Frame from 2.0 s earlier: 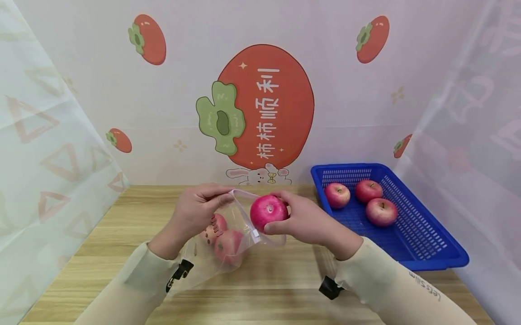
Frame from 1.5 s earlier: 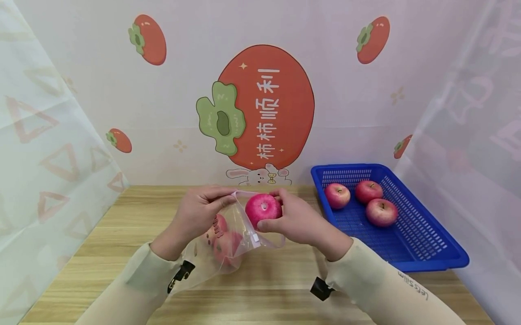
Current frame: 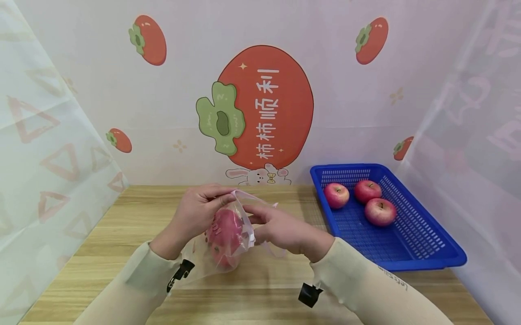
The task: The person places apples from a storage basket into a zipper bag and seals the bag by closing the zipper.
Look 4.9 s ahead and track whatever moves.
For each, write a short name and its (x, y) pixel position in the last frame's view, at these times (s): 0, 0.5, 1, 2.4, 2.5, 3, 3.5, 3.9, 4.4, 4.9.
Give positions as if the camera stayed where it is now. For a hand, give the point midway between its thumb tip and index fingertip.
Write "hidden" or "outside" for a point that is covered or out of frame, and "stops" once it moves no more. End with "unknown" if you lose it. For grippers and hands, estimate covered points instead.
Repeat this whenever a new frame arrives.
deep red apple: (228, 226) (215, 232) (204, 264) stops
red-yellow apple: (379, 212) (379, 212) (379, 212) (367, 211) (362, 212) (355, 214) (350, 215) (349, 217) (347, 218) (348, 201)
left hand: (237, 197) (234, 195) (228, 189) (225, 187) (225, 187) (225, 188) (227, 189) stops
right hand: (239, 223) (244, 228) (254, 224) (377, 202) (373, 202) (364, 207) (356, 211) (351, 216) (348, 217) (347, 199)

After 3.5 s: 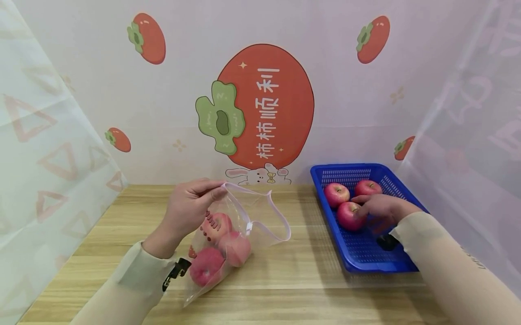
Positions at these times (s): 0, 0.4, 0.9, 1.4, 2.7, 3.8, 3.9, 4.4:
red-yellow apple: (351, 216) (349, 218) (348, 219) (349, 202) (272, 212) (256, 236) stops
right hand: (356, 211) (352, 216) (349, 217) (348, 200) (268, 207) (279, 201) (287, 197) (339, 177)

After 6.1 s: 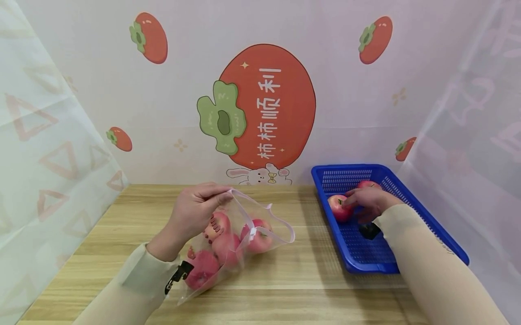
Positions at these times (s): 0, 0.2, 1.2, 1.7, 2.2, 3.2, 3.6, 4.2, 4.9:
red apple with pale top: (339, 208) (339, 209) (342, 211) (345, 204) (342, 187) (283, 215) (269, 220) (255, 217) (228, 233)
right hand: (347, 202) (345, 206) (341, 211) (345, 202) (342, 184) (281, 214) (266, 217) (253, 216) (256, 217)

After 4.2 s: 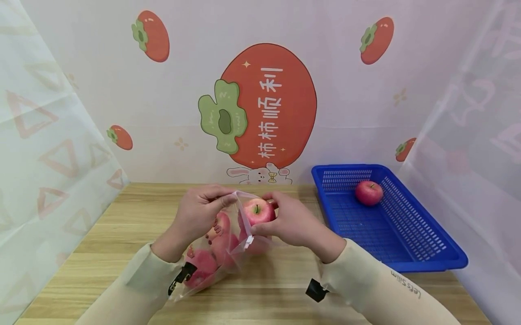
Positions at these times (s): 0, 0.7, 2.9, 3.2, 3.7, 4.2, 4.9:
red apple with pale top: (256, 216) (230, 232) (224, 220) stops
red apple: (369, 192) (369, 192) (357, 201) (355, 204) (351, 206) (345, 208) (317, 180)
left hand: (238, 197) (234, 196) (227, 189) stops
right hand: (254, 215) (257, 216) (373, 190) (365, 192) (349, 203) (342, 203) (317, 178)

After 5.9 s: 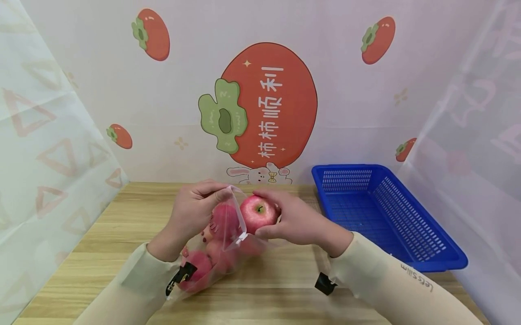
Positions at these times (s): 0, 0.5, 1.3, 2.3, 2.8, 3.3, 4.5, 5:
clear zipper bag: (223, 240) (221, 241) (227, 239) (238, 234) (251, 230) (258, 231) (267, 237) (268, 239)
deep red apple: (195, 272) (195, 272) (195, 272) (199, 265) (216, 265) (227, 264) hidden hidden
red apple with pale top: (225, 221) (225, 221) (225, 221) (235, 217) (257, 219) (266, 220) hidden hidden
red apple: (259, 214) (233, 231) (226, 247) (223, 249) hidden hidden hidden hidden
left hand: (233, 192) (235, 192) (229, 192) (224, 190) (219, 204) (230, 230) (211, 212) (220, 215)
right hand: (253, 213) (244, 217) (270, 210) (277, 205) (289, 195) (298, 193) (323, 198) (318, 197)

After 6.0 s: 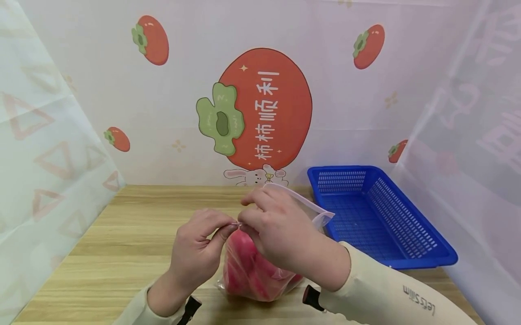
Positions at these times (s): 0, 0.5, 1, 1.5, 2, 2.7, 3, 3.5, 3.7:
clear zipper bag: (262, 253) (263, 251) (259, 247) (257, 244) (255, 242) (263, 241) (271, 248) (272, 242) (266, 234)
left hand: (238, 227) (218, 221) (204, 214) (198, 211) (194, 205) (242, 234) (262, 244) (257, 226) (267, 237)
right hand: (239, 223) (262, 221) (284, 214) (299, 211) (313, 210) (313, 208) (311, 209) (294, 216) (274, 229)

